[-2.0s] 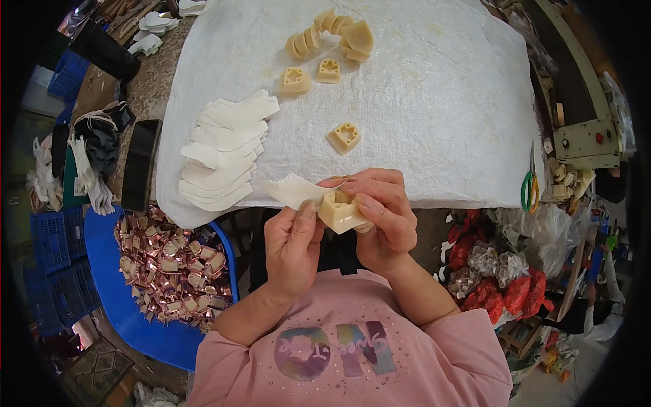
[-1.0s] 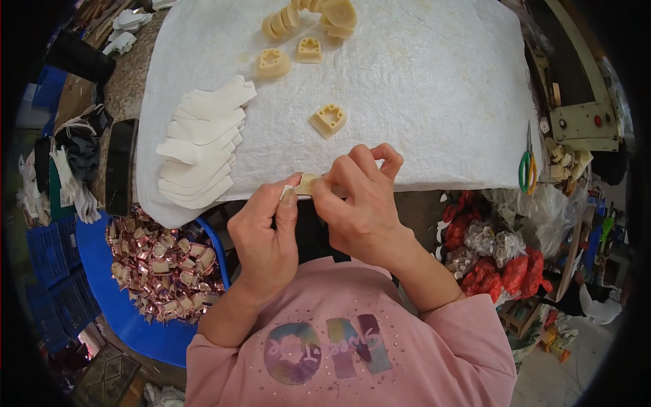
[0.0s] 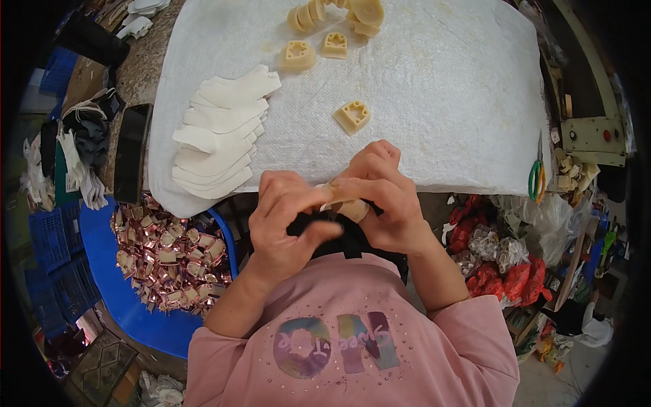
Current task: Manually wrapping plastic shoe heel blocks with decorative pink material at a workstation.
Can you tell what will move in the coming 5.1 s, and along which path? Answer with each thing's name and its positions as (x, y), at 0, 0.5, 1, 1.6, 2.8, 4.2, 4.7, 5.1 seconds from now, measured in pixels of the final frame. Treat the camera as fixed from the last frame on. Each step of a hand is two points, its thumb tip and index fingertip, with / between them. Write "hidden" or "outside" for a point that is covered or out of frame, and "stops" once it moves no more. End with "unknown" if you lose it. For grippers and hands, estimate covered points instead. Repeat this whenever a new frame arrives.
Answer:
beige plastic heel block: (330, 195) (313, 193) (347, 201) (340, 213) (344, 203) (338, 209) (329, 187) (323, 182)
pink foil strip with white backing: (323, 197) (327, 175) (345, 190) (346, 200) (344, 199) (336, 199) (328, 173) (322, 174)
left hand: (338, 209)/(325, 202) (307, 204)/(304, 205) (332, 213)/(338, 208) (332, 218)/(327, 226) (338, 199)/(329, 189) (321, 204)/(317, 150) (310, 186)/(310, 139) (352, 218)/(323, 146)
right hand: (346, 206)/(335, 198) (355, 205)/(353, 188) (370, 203)/(346, 192) (349, 213)/(338, 182) (350, 198)/(355, 182) (328, 204)/(310, 192) (340, 190)/(317, 160) (327, 190)/(332, 169)

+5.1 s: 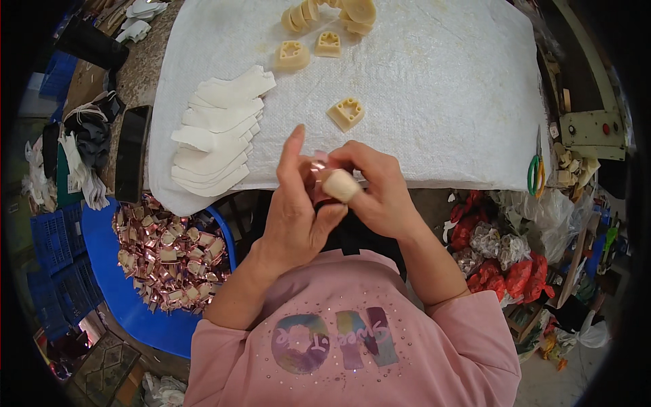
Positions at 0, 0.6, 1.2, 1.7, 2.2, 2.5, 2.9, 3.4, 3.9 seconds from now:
beige plastic heel block: (318, 177) (326, 190) (330, 183) (314, 177) (145, 236) (124, 236) hidden hidden hidden
pink foil strip with white backing: (317, 169) (320, 205) (338, 163) (315, 155) (144, 226) (123, 233) hidden hidden hidden
left hand: (347, 211)/(318, 142) (334, 197)/(328, 163) (343, 187)/(314, 171) (324, 174)/(298, 166) (159, 231)/(138, 231) (138, 239)/(117, 235) (213, 186)/(203, 178) stops
right hand: (323, 185)/(328, 165) (338, 170)/(339, 172) (350, 163)/(325, 158) (331, 158)/(313, 151) (263, 152)/(255, 131) (235, 152)/(221, 137) (218, 162)/(215, 157) (211, 159)/(205, 150) (217, 154)/(199, 152)

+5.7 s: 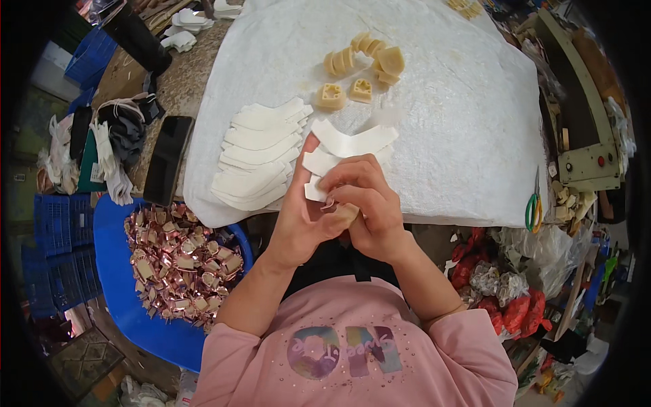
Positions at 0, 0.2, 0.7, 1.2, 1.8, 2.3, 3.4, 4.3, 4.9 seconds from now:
beige plastic heel block: (374, 154) (374, 154) (374, 154) (374, 154) (372, 154) (375, 164) (358, 217) (350, 199) (355, 211)
pink foil strip with white backing: (319, 193) (313, 209) (445, 193) (381, 186) (338, 196) (322, 186) (323, 196) (336, 201) (350, 210)
bunch of white-backed strips: (348, 149) (341, 153) (301, 146) (257, 169) stops
pink foil strip with white backing: (353, 140) (345, 146) (325, 86) (300, 122) stops
left hand: (338, 214)/(316, 138) (306, 168)/(320, 141) (261, 151)/(269, 119) (240, 168)/(231, 132) (331, 198)/(348, 194) (316, 188)/(328, 171) (328, 203)/(348, 187) (333, 202)/(335, 195) (350, 214)/(350, 203)
right hand: (336, 207)/(332, 197) (329, 215)/(323, 206) (459, 193)/(469, 179) (386, 183)/(394, 169) (386, 162)/(375, 137) (378, 174)/(377, 145) (360, 215)/(372, 204) (369, 215)/(366, 208) (363, 222)/(361, 211)

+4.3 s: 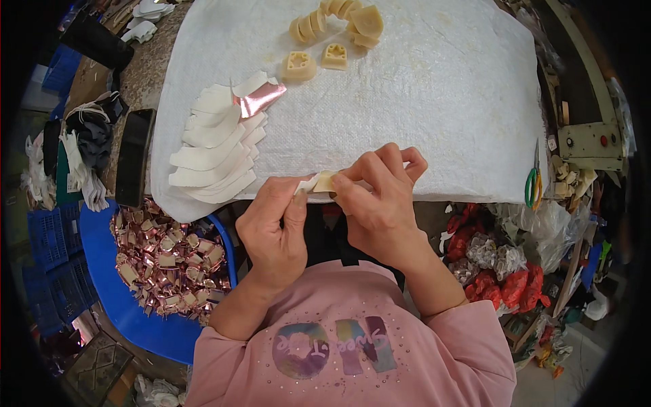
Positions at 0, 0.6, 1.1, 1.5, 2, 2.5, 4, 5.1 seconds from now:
beige plastic heel block: (323, 182) (332, 195) (329, 203) (312, 193) (344, 205) (337, 202) (336, 193) (343, 223)
pink foil strip with white backing: (306, 186) (324, 195) (321, 206) (329, 172) (348, 193) (349, 194) (347, 199) (341, 233)
left hand: (301, 189)/(305, 180) (324, 201)/(323, 188) (335, 203)/(326, 202) (306, 205)/(304, 203) (329, 217)/(335, 217) (326, 207)/(319, 212) (337, 206)/(326, 198) (330, 219)/(335, 164)
right hand: (348, 199)/(342, 193) (342, 207)/(336, 197) (342, 207)/(336, 196) (343, 206)/(346, 187) (374, 201)/(350, 191) (354, 195)/(343, 175) (353, 196)/(349, 165) (326, 208)/(320, 209)

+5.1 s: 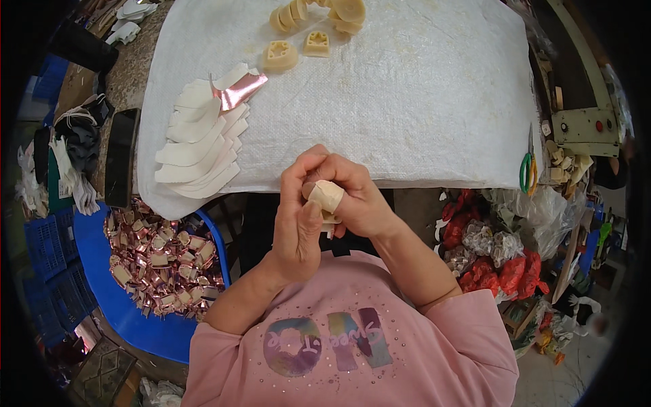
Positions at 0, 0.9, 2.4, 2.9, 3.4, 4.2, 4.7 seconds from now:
beige plastic heel block: (325, 212) (303, 182) (313, 191) (223, 193) hidden hidden hidden
pink foil strip with white backing: (325, 222) (299, 174) (315, 168) (229, 179) hidden hidden hidden
pink foil strip with white backing: (239, 91) (239, 91) (239, 91) (239, 91) (229, 95) (281, 103) (248, 146)
left hand: (310, 207)/(316, 151) (315, 229)/(273, 134) (331, 191)/(302, 173) (244, 196)/(206, 180) (107, 269)/(88, 274) (251, 178)/(245, 143) (236, 147)/(260, 126)
right hand: (309, 197)/(303, 198) (304, 188)/(312, 161) (329, 168)/(307, 166) (310, 145)/(298, 123) (234, 90)/(228, 68) (325, 104)/(322, 71) (292, 67)/(275, 45)

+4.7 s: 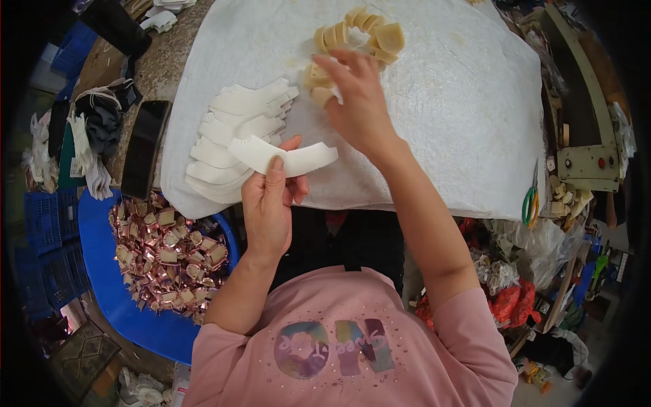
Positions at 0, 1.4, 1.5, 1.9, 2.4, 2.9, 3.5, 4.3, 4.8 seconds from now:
pink foil strip with white backing: (284, 159) (340, 132) (330, 131) (293, 168) (310, 183) (311, 189) (327, 194) (337, 204) (323, 165)
beige plastic heel block: (319, 75) (375, 96) (387, 106) (390, 147) (352, 208) (346, 201) (342, 195) (344, 207) (308, 188)
left hand: (276, 158)/(297, 141) (343, 136)/(345, 131) (336, 137)/(345, 135) (290, 167)/(318, 150) (310, 195)/(342, 173) (314, 203)/(331, 179) (326, 198)/(328, 185) (350, 209)/(339, 204) (304, 200)/(304, 201)
right hand: (332, 89)/(320, 65) (385, 111)/(381, 87) (394, 121)/(392, 96) (390, 156)/(398, 131) (353, 206)/(367, 199) (349, 199)/(360, 191) (357, 211)/(352, 201) (357, 225)/(343, 216) (349, 218)/(359, 198)

